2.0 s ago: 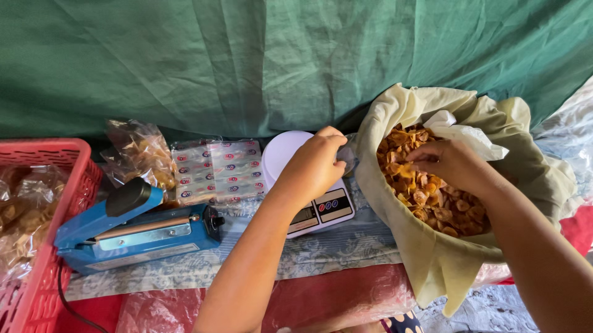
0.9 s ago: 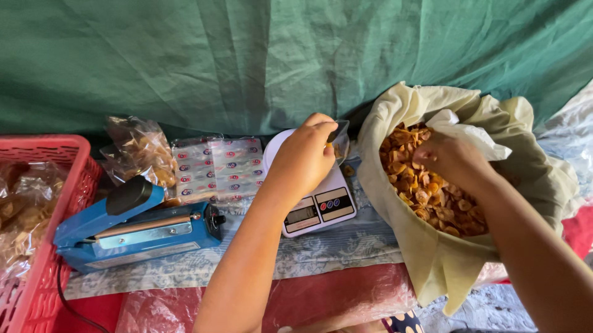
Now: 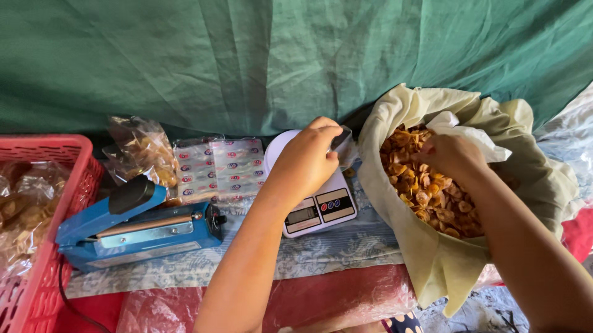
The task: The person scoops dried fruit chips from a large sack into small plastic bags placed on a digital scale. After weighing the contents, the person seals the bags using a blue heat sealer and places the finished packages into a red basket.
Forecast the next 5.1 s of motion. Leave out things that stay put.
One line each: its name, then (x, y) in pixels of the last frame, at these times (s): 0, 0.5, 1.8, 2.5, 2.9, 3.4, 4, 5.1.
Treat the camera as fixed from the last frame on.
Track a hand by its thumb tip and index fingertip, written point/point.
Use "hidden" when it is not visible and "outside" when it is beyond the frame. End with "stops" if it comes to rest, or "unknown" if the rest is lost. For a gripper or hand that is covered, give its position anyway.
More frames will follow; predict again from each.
small clear plastic bag: (345, 150) (347, 155) (346, 163) (322, 147) (313, 152) (300, 158) (284, 166) (283, 160)
left hand: (329, 155)/(339, 134) (333, 159)/(341, 138) (342, 168)/(348, 145) (314, 154)/(318, 128) (336, 153)/(334, 141) (308, 162)/(314, 136) (282, 171)/(289, 147) (277, 165)/(279, 139)
right hand: (416, 159)/(427, 154) (378, 151)/(365, 141) (368, 163)/(360, 152) (361, 197)/(360, 194) (322, 177)/(321, 171) unknown

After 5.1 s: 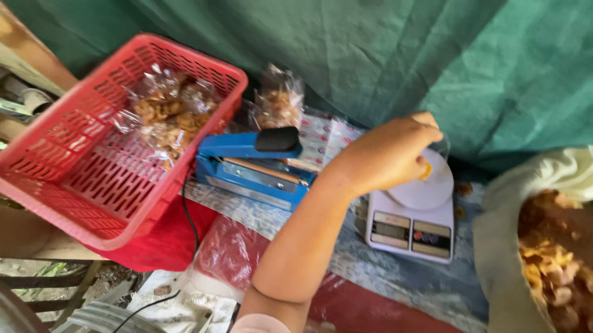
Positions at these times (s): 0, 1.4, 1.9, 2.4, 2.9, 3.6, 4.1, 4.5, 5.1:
small clear plastic bag: (430, 163) (447, 182) (452, 187) (470, 195) (471, 196) (460, 184) (457, 183) (466, 192) (462, 182)
left hand: (422, 165)/(437, 140) (434, 180)/(435, 169) (437, 185)/(439, 176) (456, 194)/(461, 182) (455, 195)/(473, 179) (449, 182)/(469, 163) (442, 179)/(463, 161) (447, 191)/(466, 175) (441, 179)/(462, 168)
right hand: (542, 212)/(544, 207) (544, 234)/(543, 218) (563, 225)/(567, 217) (564, 213)/(558, 207) (512, 209)/(501, 192) (578, 220)/(589, 211) (576, 209)/(582, 209) (506, 198)/(498, 181) (542, 221)/(545, 211)

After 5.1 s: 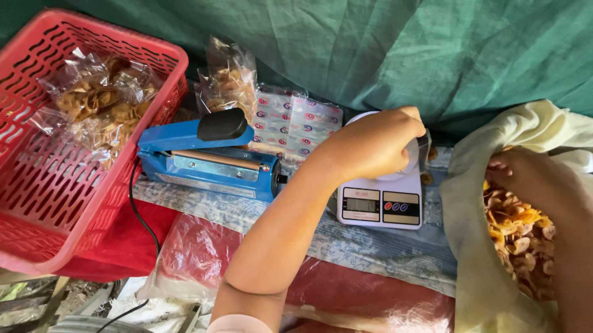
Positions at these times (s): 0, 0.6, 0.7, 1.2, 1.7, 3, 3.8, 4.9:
small clear plastic bag: (419, 151) (415, 159) (411, 162) (402, 136) (403, 142) (416, 160) (417, 154) (421, 158)
left hand: (399, 150)/(419, 136) (404, 160)/(423, 140) (402, 163)/(420, 147) (387, 132)/(415, 115) (392, 134)/(417, 116) (402, 158)/(424, 143) (404, 146)/(424, 131) (409, 150)/(428, 138)
right hand: (492, 178)/(494, 168) (466, 162)/(454, 148) (448, 158)/(434, 143) (497, 183)/(513, 156) (511, 191)/(510, 164) (459, 167)/(453, 147) (506, 204)/(514, 174) (526, 189)/(521, 185)

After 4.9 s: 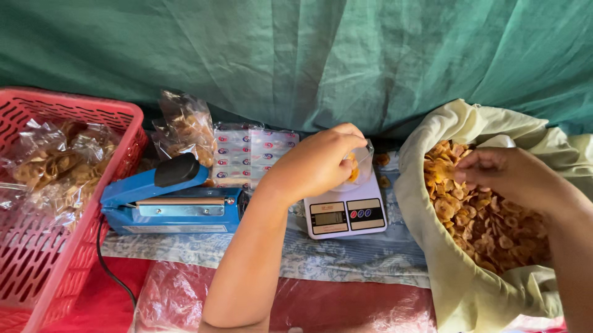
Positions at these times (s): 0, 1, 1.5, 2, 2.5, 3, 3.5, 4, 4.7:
small clear plastic bag: (358, 165) (364, 185) (378, 175) (387, 189) (375, 173) (382, 183) (370, 174) (364, 151) (373, 172)
left hand: (345, 159)/(361, 146) (360, 180)/(372, 162) (365, 171)/(385, 156) (373, 185)/(388, 173) (365, 171)/(383, 157) (369, 179)/(387, 166) (353, 170)/(377, 158) (352, 149)/(370, 132) (359, 167)/(380, 154)
right hand: (460, 175)/(457, 172) (403, 185)/(380, 169) (446, 215)/(454, 204) (433, 188)/(427, 178) (453, 198)/(454, 189) (460, 186)/(455, 178) (433, 172)/(418, 157) (469, 180)/(467, 173) (419, 172)/(407, 159)

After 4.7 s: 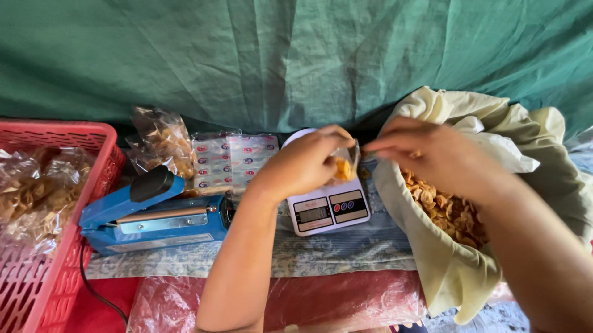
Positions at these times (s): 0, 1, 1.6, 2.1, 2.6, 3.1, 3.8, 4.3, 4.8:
small clear plastic bag: (345, 164) (359, 177) (358, 152) (361, 160) (362, 163) (358, 168) (351, 164) stops
left hand: (330, 161)/(350, 146) (350, 175)/(367, 160) (345, 155)/(365, 137) (344, 158)/(363, 142) (344, 162)/(363, 146) (343, 167)/(362, 150) (336, 163)/(357, 148) stops
right hand: (386, 158)/(374, 148) (385, 172)/(367, 163) (464, 175)/(477, 158) (440, 171)/(446, 148) (445, 181)/(442, 173) (439, 171)/(433, 156) (420, 158)/(416, 147) (434, 170)/(433, 165) (431, 161)/(425, 153)

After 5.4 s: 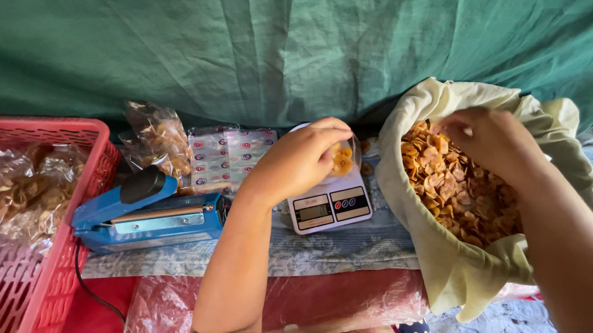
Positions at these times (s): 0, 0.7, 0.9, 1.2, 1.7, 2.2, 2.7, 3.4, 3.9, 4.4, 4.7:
small clear plastic bag: (344, 156) (351, 163) (356, 161) (349, 154) (368, 156) (376, 155) (374, 154) (361, 162) (347, 151) (315, 136) (321, 149)
round golden fruit chip: hidden (420, 138) (383, 132) (365, 126) (372, 136) hidden hidden hidden hidden hidden hidden
left hand: (325, 156)/(347, 138) (337, 157)/(355, 142) (347, 153)/(361, 141) (352, 135)/(354, 132) (364, 145)/(369, 139) (369, 144)/(377, 135) (365, 142)/(374, 132) (353, 149)/(370, 136) (321, 138)/(341, 133) (314, 132)/(321, 128) (313, 156)/(324, 155)
right hand: (440, 134)/(437, 123) (434, 133)/(425, 121) (397, 130)/(385, 115) (376, 129)/(366, 113) (383, 145)/(372, 126) (452, 125)/(441, 121) (465, 134)/(452, 130) (390, 162)/(363, 138) (377, 153)/(368, 146) (351, 157)/(331, 143) (357, 171)/(337, 167)

